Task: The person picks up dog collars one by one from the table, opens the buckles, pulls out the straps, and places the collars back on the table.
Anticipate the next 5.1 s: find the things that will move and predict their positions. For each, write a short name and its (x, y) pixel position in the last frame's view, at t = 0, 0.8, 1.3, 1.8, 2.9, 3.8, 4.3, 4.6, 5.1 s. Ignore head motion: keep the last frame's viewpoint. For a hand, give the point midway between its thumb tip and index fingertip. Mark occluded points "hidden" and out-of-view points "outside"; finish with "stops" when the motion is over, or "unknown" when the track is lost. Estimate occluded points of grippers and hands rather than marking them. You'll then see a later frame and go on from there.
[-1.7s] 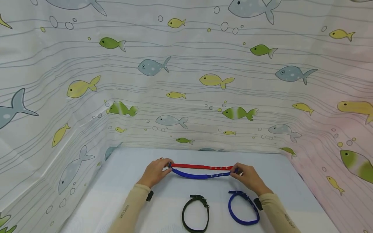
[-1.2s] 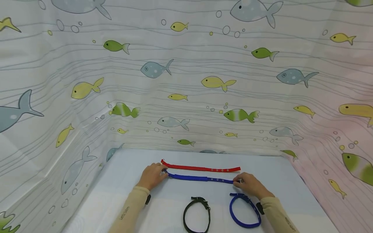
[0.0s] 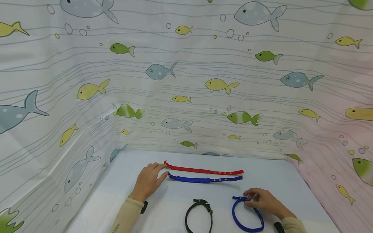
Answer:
blue dog collar: (248, 214) (247, 211) (230, 193) (217, 193) (207, 194) (205, 191) (206, 187) stops
left hand: (163, 172) (177, 178) (194, 179) (208, 185) (207, 188) (204, 186) (202, 183) (203, 182) (205, 184)
right hand: (241, 201) (238, 195) (229, 185) (216, 188) (206, 190) (206, 187) (210, 180) stops

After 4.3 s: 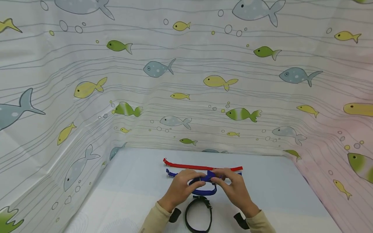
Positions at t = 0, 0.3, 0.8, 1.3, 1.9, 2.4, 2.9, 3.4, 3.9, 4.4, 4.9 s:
right hand: (209, 177) (209, 174) (208, 175) (209, 174) (205, 174) (203, 177) (205, 182) (205, 181) (204, 183) (203, 181) (203, 179)

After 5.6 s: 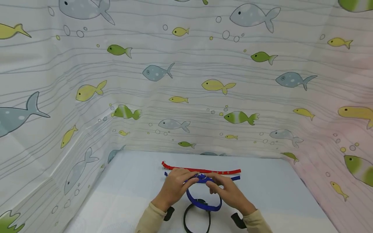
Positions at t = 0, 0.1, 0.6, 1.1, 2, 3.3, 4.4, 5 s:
blue dog collar: (204, 192) (202, 193) (207, 192) (204, 190) (204, 184) (216, 193) stops
dark green dog collar: (196, 219) (196, 219) (196, 219) (196, 219) (196, 219) (196, 219) (198, 207) (200, 199)
left hand: (195, 178) (194, 178) (199, 181) (195, 177) (168, 169) (176, 183) (195, 194) (199, 190)
right hand: (203, 181) (203, 181) (201, 183) (202, 182) (236, 174) (239, 176) (203, 190) (200, 191)

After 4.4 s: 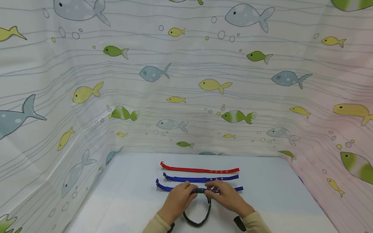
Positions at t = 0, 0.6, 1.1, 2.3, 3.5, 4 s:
dark green dog collar: (197, 207) (198, 199) (197, 198) (196, 196) stops
left hand: (194, 194) (197, 190) (199, 190) (196, 189) (194, 187) (200, 188)
right hand: (201, 190) (199, 191) (198, 191) (198, 189) (201, 182) (199, 183)

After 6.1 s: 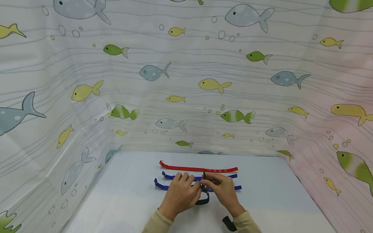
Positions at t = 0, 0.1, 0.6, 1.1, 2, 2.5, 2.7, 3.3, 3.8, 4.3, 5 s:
dark green dog collar: (203, 194) (203, 194) (203, 192) (200, 189) (200, 190) (201, 192) (200, 193) (200, 192) (200, 193) (198, 195) (195, 199)
left hand: (196, 187) (196, 187) (199, 190) (193, 183) (192, 184) (192, 185) (191, 183) (191, 184) (193, 183) (193, 181) (182, 176)
right hand: (199, 179) (199, 179) (196, 181) (199, 185) (198, 186) (199, 186) (198, 185) (198, 184) (198, 183) (198, 185) (209, 181)

